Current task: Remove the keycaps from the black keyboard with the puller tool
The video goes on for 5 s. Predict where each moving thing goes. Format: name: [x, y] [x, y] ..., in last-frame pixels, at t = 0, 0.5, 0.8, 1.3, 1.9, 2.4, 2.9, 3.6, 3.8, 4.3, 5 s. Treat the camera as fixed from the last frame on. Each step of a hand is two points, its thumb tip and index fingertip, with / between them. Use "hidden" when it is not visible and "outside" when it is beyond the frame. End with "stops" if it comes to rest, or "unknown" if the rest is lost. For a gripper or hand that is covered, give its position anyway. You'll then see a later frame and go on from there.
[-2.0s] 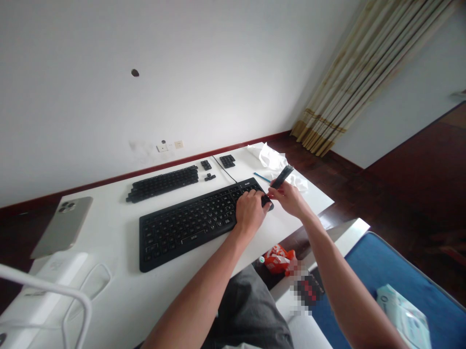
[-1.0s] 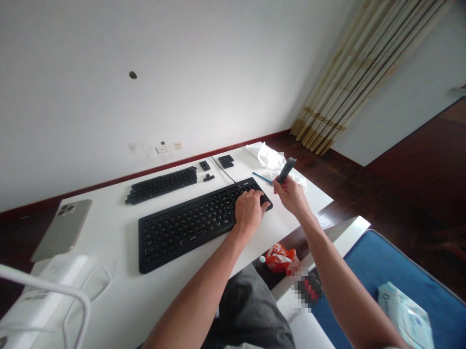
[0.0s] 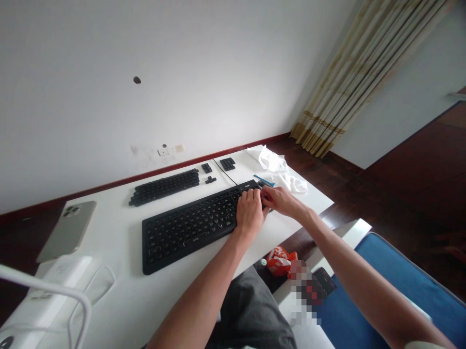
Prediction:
black keycap: hidden hidden hidden hidden hidden hidden [261, 196] [259, 190] [258, 187] stops
left hand: [268, 207]/[261, 197] [270, 210]/[261, 199] [270, 212]/[261, 199] [268, 211]/[261, 195] [269, 211]/[261, 193] [269, 211]/[262, 195] [267, 199]/[265, 197] [262, 192]/[261, 197] [259, 191]/[258, 196] [257, 188]/[257, 189] [261, 186]/[258, 185]
right hand: [262, 199]/[264, 200] [261, 200]/[265, 201] [260, 200]/[265, 201] [262, 199]/[262, 199] [258, 198]/[263, 200] [266, 198]/[267, 197] [266, 193]/[264, 191] [262, 189]/[261, 186] [259, 189]/[258, 183] stops

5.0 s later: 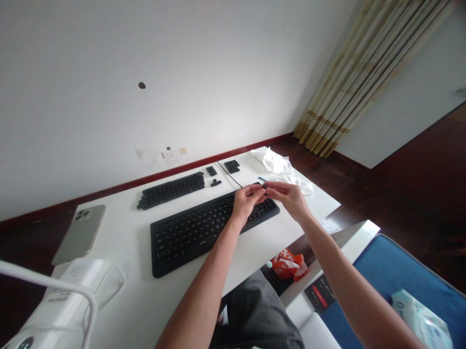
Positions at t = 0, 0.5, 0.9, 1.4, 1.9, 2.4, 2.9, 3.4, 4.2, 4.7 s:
black keycap puller tool: [272, 188] [272, 188] [272, 188] [272, 188] [272, 188] [272, 188] [272, 188] [266, 184] [201, 200] [203, 202]
black keycap: [264, 187] [266, 187] [262, 185] [220, 173] [222, 172] [222, 174] [200, 211] [189, 209] [187, 205] [192, 206]
left hand: [267, 189]/[264, 188] [271, 194]/[266, 190] [266, 190]/[262, 185] [220, 173]/[219, 173] [224, 171]/[221, 172] [226, 174]/[221, 173] [201, 214]/[206, 209] [193, 211]/[193, 206] [193, 207]/[191, 202] [196, 210]/[194, 205]
right hand: [266, 190]/[264, 184] [270, 190]/[267, 185] [264, 187]/[258, 184] [222, 174]/[220, 171] [226, 171]/[224, 171] [225, 172]/[225, 175] [270, 171]/[269, 172] [267, 183]/[271, 181] [203, 206]/[200, 201] [204, 209]/[202, 208]

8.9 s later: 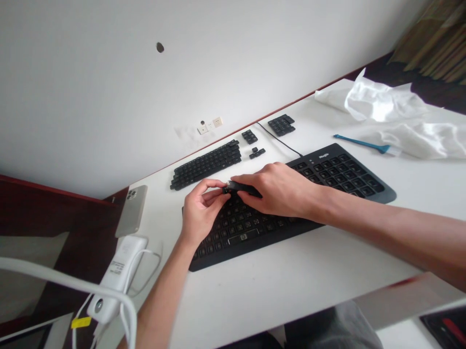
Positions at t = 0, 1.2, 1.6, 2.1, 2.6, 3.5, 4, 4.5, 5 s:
black keycap puller tool: [248, 189] [252, 176] [252, 175] [252, 174] [254, 176] [254, 178] [243, 185] [239, 191] [253, 197]
black keycap: [227, 189] [225, 188] [227, 188] [221, 185] [224, 187] [227, 186] [213, 177] [219, 180] [224, 184]
left hand: [230, 195]/[224, 187] [227, 193]/[216, 187] [228, 195]/[219, 189] [225, 191]/[217, 184] [227, 194]/[219, 186] [227, 193]/[225, 183] [209, 191]/[212, 181] [213, 194]/[220, 187] [218, 197]/[225, 191]
right hand: [243, 191]/[238, 185] [235, 193]/[241, 193] [236, 193]/[240, 193] [237, 187]/[240, 185] [235, 188]/[236, 180] [237, 187]/[241, 182] [239, 190]/[236, 185] [233, 197]/[251, 208] [234, 192]/[230, 205]

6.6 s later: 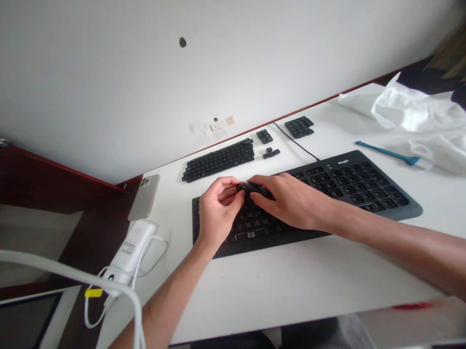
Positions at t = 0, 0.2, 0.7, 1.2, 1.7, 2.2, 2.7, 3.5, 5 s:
black keycap puller tool: [262, 191] [262, 190] [260, 189] [266, 182] [280, 201] stops
black keycap: [240, 186] [240, 185] [239, 187] [231, 180] [240, 185] [243, 188] [232, 181] hidden hidden
left hand: [247, 191]/[240, 185] [246, 191]/[239, 184] [245, 192]/[239, 184] [238, 185]/[231, 179] [246, 191]/[238, 182] [252, 194]/[243, 187] [238, 186]/[234, 179] [245, 201]/[258, 194] outside/[447, 256]
right hand: [254, 194]/[251, 193] [253, 194]/[256, 200] [251, 197]/[263, 208] [261, 186]/[256, 183] [251, 181]/[251, 183] [253, 190]/[252, 192] [261, 180]/[261, 181] [342, 146]/[325, 149] outside

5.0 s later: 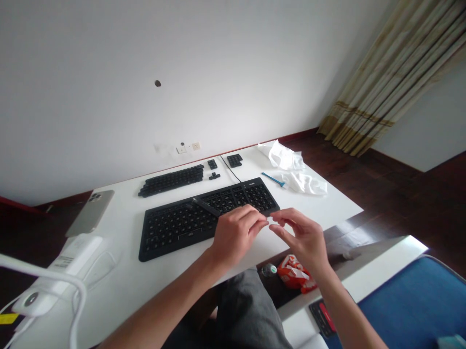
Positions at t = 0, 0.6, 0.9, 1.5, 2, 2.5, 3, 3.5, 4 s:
left hand: [268, 223]/[266, 224] [264, 220]/[264, 217] [251, 211]/[254, 210] [252, 214]/[256, 213] [253, 216]/[258, 215] [254, 216]/[258, 216] [264, 228]/[262, 232] [280, 264]/[271, 267] [286, 283]/[286, 277]
right hand: [270, 226]/[270, 220] [276, 218]/[275, 220] [282, 202]/[278, 202] [275, 203]/[274, 207] [274, 202]/[276, 209] [275, 201]/[276, 209] [283, 190]/[281, 192] [280, 187]/[281, 188] [205, 215]/[209, 204]

